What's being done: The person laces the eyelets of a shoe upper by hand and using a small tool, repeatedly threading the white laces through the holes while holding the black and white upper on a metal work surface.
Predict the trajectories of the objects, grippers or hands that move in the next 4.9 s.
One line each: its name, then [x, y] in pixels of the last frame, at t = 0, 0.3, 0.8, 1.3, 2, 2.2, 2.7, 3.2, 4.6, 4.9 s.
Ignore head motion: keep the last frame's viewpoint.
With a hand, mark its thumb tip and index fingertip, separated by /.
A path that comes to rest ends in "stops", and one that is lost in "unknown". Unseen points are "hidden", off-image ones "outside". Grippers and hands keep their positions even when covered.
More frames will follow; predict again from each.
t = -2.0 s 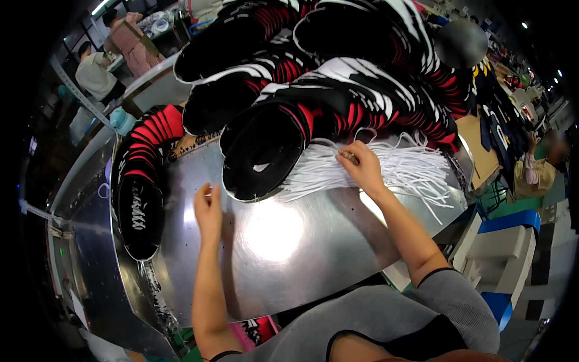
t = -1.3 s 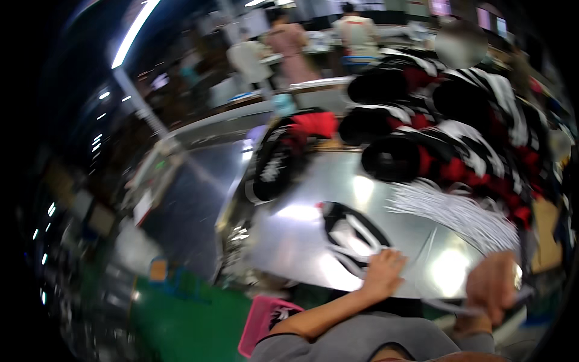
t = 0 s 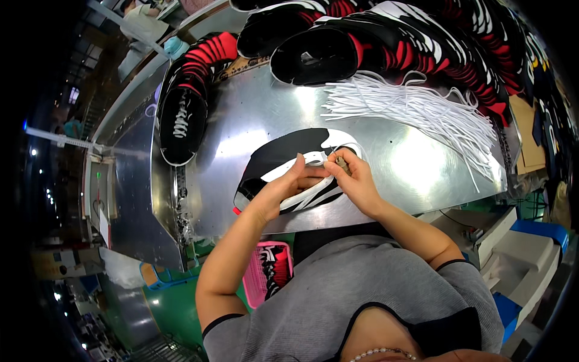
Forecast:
black and white shoe upper: [294, 169] [281, 160] [293, 162] [299, 173] [303, 189] [314, 207] [307, 176] [286, 165] [312, 172] [316, 166]
flat white shoelace: [324, 160] [353, 167] [373, 157] [373, 142] [384, 143] [380, 142] [351, 190] [339, 176] [345, 184] [339, 165]
small wooden-handled lacing hook: [343, 164] [346, 165] [353, 166] [345, 175] hidden hidden hidden hidden [349, 152] [367, 175]
left hand: [298, 153]/[326, 177] [288, 149]/[296, 151] [303, 158]/[319, 157] [320, 172]/[329, 171] [331, 181]/[334, 171] [345, 191]/[343, 171] [304, 176]/[309, 177] [316, 187]/[312, 176] [338, 177]/[328, 177] [334, 175]/[327, 178]
right hand: [328, 164]/[327, 167] [383, 156]/[380, 156] [337, 169]/[336, 173] [331, 179]/[331, 181] [343, 181]/[341, 177] [331, 184]/[330, 173] [348, 165]/[351, 143] [337, 155]/[341, 155] [332, 155]/[338, 155] [351, 171]/[355, 171]

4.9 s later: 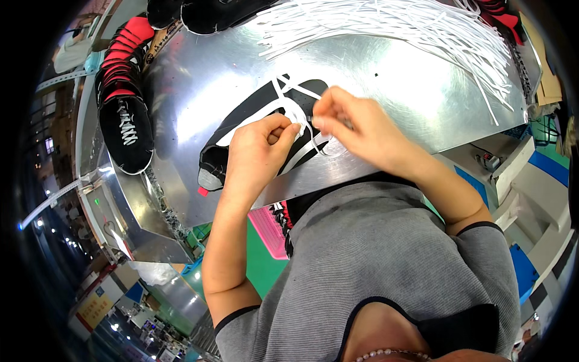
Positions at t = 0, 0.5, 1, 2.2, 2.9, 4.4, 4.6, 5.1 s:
black and white shoe upper: [264, 127] [269, 128] [270, 138] [280, 121] [303, 116] [286, 126] [286, 128] [289, 134]
flat white shoelace: [299, 113] [300, 107] [341, 164] [235, 139] [321, 121] [336, 141] [333, 157] [334, 145]
small wooden-handled lacing hook: [340, 119] [357, 95] [375, 69] [372, 72] [387, 89] hidden hidden [306, 92]
left hand: [296, 127]/[289, 132] [305, 141]/[301, 129] [291, 167]/[296, 148] [152, 216]/[153, 214] [269, 126]/[263, 123] [307, 124]/[306, 130] [312, 132]/[310, 121] [317, 128]/[308, 114]
right hand: [314, 120]/[322, 116] [319, 133]/[325, 124] [350, 100]/[355, 71] [347, 79]/[356, 62] [352, 98]/[354, 76] [336, 120]/[339, 119] [319, 119]/[325, 115] [310, 95]/[308, 85]

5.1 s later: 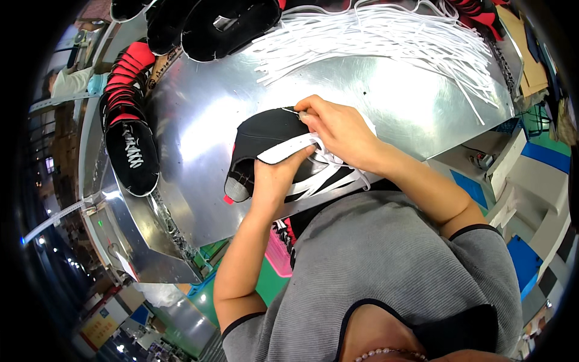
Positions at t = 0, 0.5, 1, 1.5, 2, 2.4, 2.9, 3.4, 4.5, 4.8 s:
black and white shoe upper: [288, 154] [291, 158] [300, 148] [299, 147] [292, 154] [296, 154] [287, 163] [288, 162] [295, 148] [290, 132]
flat white shoelace: [329, 161] [284, 163] [315, 154] [318, 150] [319, 156] [325, 181] [318, 167] [318, 169] [316, 147] [320, 141]
small wooden-handled lacing hook: [300, 114] [316, 138] [333, 164] [335, 173] [366, 154] [322, 163] [313, 131] [328, 149] [358, 145] [361, 195]
left hand: [313, 147]/[304, 134] [202, 260]/[187, 256] [316, 172]/[299, 168] [316, 176]/[303, 168] [311, 181]/[303, 177] [318, 188]/[316, 189] [314, 174]/[276, 148] [298, 162]/[281, 153] [301, 178]/[277, 154] [310, 154]/[299, 146]
right hand: [304, 118]/[302, 108] [303, 105]/[303, 94] [336, 166]/[329, 150] [339, 176]/[337, 159] [348, 164]/[345, 147] [321, 172]/[315, 162] [301, 148]/[298, 145] [320, 154]/[319, 147] [342, 153]/[353, 142] [353, 205]/[358, 192]

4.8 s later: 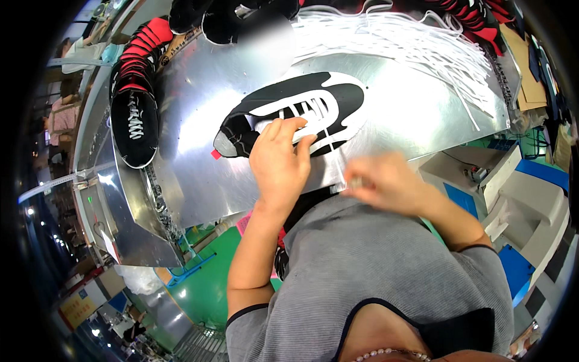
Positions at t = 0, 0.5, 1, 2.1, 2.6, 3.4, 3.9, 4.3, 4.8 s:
black and white shoe upper: [294, 113] [287, 103] [290, 118] [295, 119] [297, 120] [291, 142] [283, 144] [304, 151] [296, 152]
flat white shoelace: [321, 125] [323, 118] [309, 115] [323, 117] [326, 115] [307, 134] [303, 155] [323, 163] [318, 169]
small wooden-handled lacing hook: [356, 182] [354, 124] [345, 113] [355, 132] [350, 141] hidden hidden hidden [328, 156]
left hand: [310, 137]/[300, 127] [314, 140]/[311, 130] [310, 138]/[304, 129] [319, 138]/[305, 133] [319, 143]/[309, 140] [309, 156]/[305, 149] [306, 171]/[309, 163] [312, 179]/[313, 173] [318, 185]/[324, 175]
right hand: [347, 190]/[353, 178] [332, 137]/[335, 139] [334, 122]/[335, 113] [342, 133]/[346, 115] [344, 143]/[347, 133] [329, 159]/[326, 138] [321, 152]/[317, 140] unknown

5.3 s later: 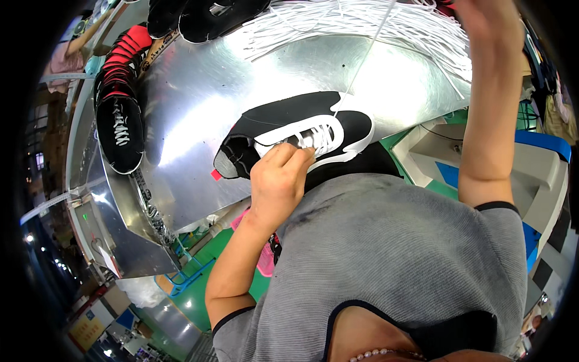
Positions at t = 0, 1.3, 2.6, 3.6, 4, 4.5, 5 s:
black and white shoe upper: [294, 134] [279, 123] [281, 105] [275, 125] [268, 128] [272, 124] [279, 132]
flat white shoelace: [317, 138] [306, 140] [293, 124] [294, 121] [286, 121] [289, 118] [302, 126]
small wooden-handled lacing hook: hidden hidden [331, 190] [327, 131] [314, 131] [311, 144] [308, 83]
left hand: [309, 159]/[309, 153] [289, 137]/[279, 118] [264, 110]/[265, 102] [290, 148]/[283, 142] [298, 147]/[283, 141] [301, 153]/[291, 140] [306, 167]/[299, 160]
right hand: outside [309, 133]/[309, 124] [313, 183]/[308, 175] [305, 141]/[306, 144] [298, 139]/[297, 137] [311, 146]/[316, 141] [298, 92]/[300, 80]

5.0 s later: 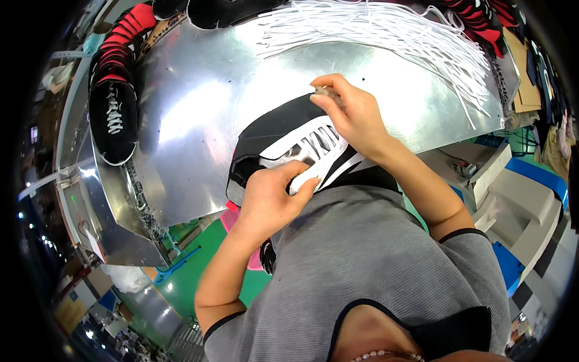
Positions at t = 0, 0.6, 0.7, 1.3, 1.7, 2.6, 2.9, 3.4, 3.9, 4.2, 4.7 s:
black and white shoe upper: [294, 149] [301, 156] [300, 159] [294, 144] [298, 123] [154, 172] [107, 118] [115, 100] stops
black and white shoe upper: [169, 8] [169, 8] [169, 8] [169, 8] [169, 8] [169, 8] [169, 8] [169, 8] [152, 93] [238, 128] [227, 155]
flat white shoelace: [318, 143] [316, 147] [319, 150] [304, 150] [300, 124] [134, 119] [112, 122] [118, 100] stops
flat white shoelace: hidden hidden hidden hidden hidden hidden hidden hidden [337, 129] [378, 211] [278, 129]
small wooden-handled lacing hook: [327, 93] [331, 108] [336, 109] [333, 123] [331, 133] [294, 111] [327, 19] [317, 18] [380, 113] [333, 107] [283, 105]
left hand: [313, 181]/[305, 172] [308, 173]/[288, 158] [304, 166]/[281, 151] [290, 151]/[281, 131] [261, 174]/[240, 165] [173, 149]/[158, 139] [136, 95]/[121, 80] [205, 31]/[184, 25] [172, 97]/[153, 86] [324, 127]/[299, 103] [231, 122]/[242, 132]
right hand: [315, 101]/[318, 87] [321, 118]/[321, 112] [323, 121]/[324, 116] [334, 160]/[329, 155] [325, 147]/[326, 135] [284, 124]/[282, 118] [312, 25]/[323, 16] [304, 28]/[309, 24] [364, 132]/[359, 123] [435, 184]/[431, 164] [269, 115]/[269, 114]

